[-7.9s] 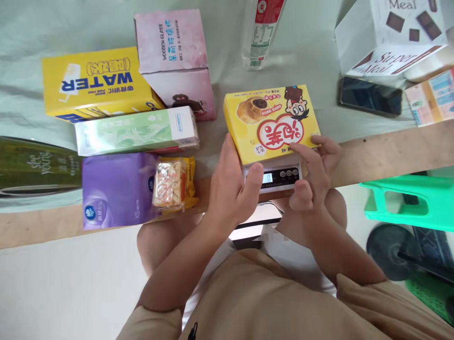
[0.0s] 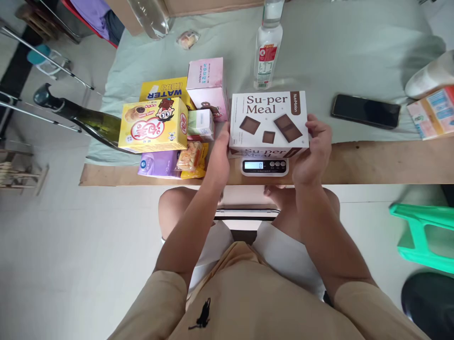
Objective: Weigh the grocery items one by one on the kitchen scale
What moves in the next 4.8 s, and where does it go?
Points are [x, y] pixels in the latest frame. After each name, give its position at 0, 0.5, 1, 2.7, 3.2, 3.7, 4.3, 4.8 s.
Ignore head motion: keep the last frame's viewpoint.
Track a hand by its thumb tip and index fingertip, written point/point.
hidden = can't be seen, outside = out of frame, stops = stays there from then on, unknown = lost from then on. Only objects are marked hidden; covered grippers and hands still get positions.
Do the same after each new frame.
white Super Meal box: [269, 123] [270, 123] [270, 123] outside [131, 70] [140, 89] [131, 84] [131, 84]
left hand: [227, 139]/[236, 125] [219, 165]/[223, 176] [225, 162]/[228, 173] unknown
right hand: [314, 141]/[304, 130] [324, 141]/[314, 135] [325, 140]/[315, 137] unknown

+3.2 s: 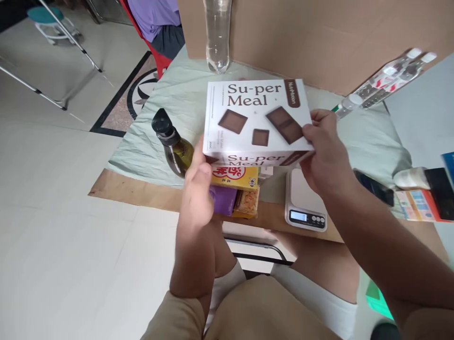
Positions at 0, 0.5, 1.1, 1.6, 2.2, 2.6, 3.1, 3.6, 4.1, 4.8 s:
white Super Meal box: [257, 121] [242, 130] [237, 125] stops
blue toothpaste box: [449, 168] [449, 168] [449, 168] [449, 168] outside [419, 195] [320, 186] [322, 185] stops
left hand: [202, 160]/[221, 130] [203, 150]/[205, 125] [299, 288]/[330, 212] [404, 242]/[398, 221] [438, 229]/[425, 220] [401, 190]/[371, 162] [295, 192]/[282, 168] [286, 197]/[279, 177] [301, 209]/[299, 197] [289, 191]/[297, 197]
right hand: [296, 120]/[304, 119] [270, 144]/[266, 129] [412, 225]/[400, 215] outside outside [447, 244]/outside [354, 209]/[347, 196] [372, 192]/[358, 186] [395, 204]/[386, 193] [379, 202]/[383, 192]

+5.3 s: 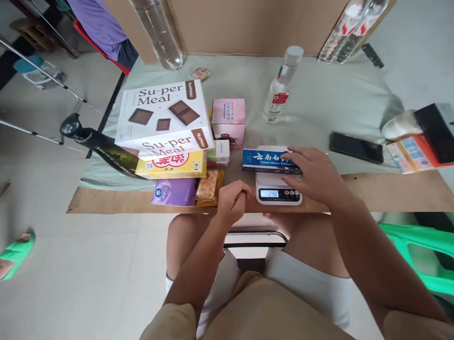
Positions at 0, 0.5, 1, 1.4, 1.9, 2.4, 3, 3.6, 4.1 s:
blue toothpaste box: [278, 160] [286, 168] [242, 93] [229, 99] [224, 99] stops
black and silver R&O box: [437, 132] [437, 132] [437, 132] [437, 132] [437, 132] [437, 132] [452, 135] [282, 165] [283, 160]
left hand: [240, 192]/[248, 200] [247, 211]/[253, 218] [248, 207]/[255, 213] [246, 205]/[253, 211] [242, 204]/[248, 213] [346, 199]/[354, 211] [414, 189]/[408, 182] [289, 196]/[280, 166] [246, 180]/[254, 184]
right hand: [284, 174]/[280, 159] [281, 174]/[282, 154] [231, 89]/[246, 76] [209, 93]/[227, 83] [326, 141]/[332, 147] [450, 170]/outside [431, 160]/outside [273, 194]/[275, 176] [307, 197]/[311, 175]

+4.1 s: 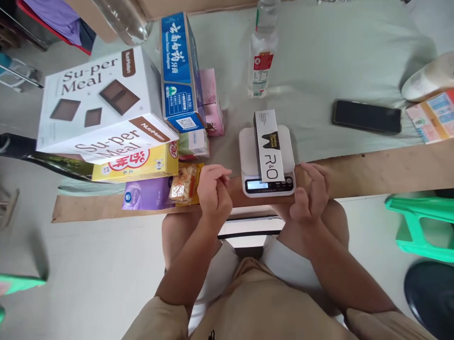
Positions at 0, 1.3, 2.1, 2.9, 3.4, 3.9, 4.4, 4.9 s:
black and silver R&O box: [269, 145] [270, 151] [192, 59] [160, 72] stops
orange soap pack: [433, 117] [433, 117] [433, 117] [433, 117] [433, 117] [447, 147] outside [311, 133]
left hand: [222, 176]/[233, 179] [275, 207]/[264, 162] [219, 235]/[187, 182] [211, 216]/[189, 166] [279, 219]/[285, 175] outside outside/[441, 175] [296, 183]/[288, 120]
right hand: [299, 188]/[302, 162] [275, 192]/[277, 163] [210, 86]/[212, 64] [185, 105]/[191, 79] [418, 194]/[413, 187] unknown

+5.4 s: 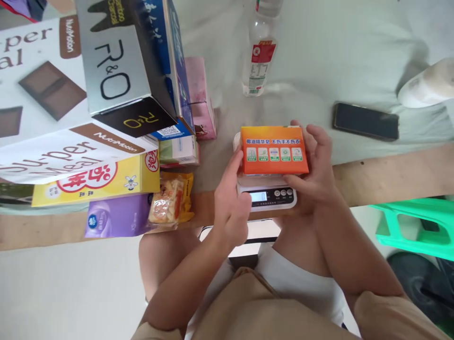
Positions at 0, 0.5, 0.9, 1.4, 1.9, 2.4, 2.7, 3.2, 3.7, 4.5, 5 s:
orange soap pack: [274, 151] [274, 151] [274, 151] [274, 151] [264, 154] [240, 90] [238, 104] stops
white Dove bottle: [428, 86] [428, 86] [428, 86] [428, 86] [428, 86] [428, 86] [428, 86] [428, 86] [428, 78] [359, 183] [290, 151]
left hand: [247, 198]/[245, 148] [199, 166]/[214, 178] [217, 175]/[221, 197] [229, 185]/[233, 195] [230, 204]/[233, 213] [231, 203]/[233, 211] [228, 200]/[230, 210] [232, 200]/[235, 210] [366, 183]/[329, 197] [379, 200]/[356, 169] [281, 146]/[289, 111]
right hand: [275, 183]/[296, 132] [337, 169]/[329, 136] [337, 169]/[332, 140] [317, 171]/[324, 140] [266, 174]/[253, 131] [240, 123]/[229, 77] [242, 128]/[226, 92] [340, 114]/[343, 93] [422, 78]/[448, 62] [341, 197]/[363, 169] [336, 176]/[297, 125]

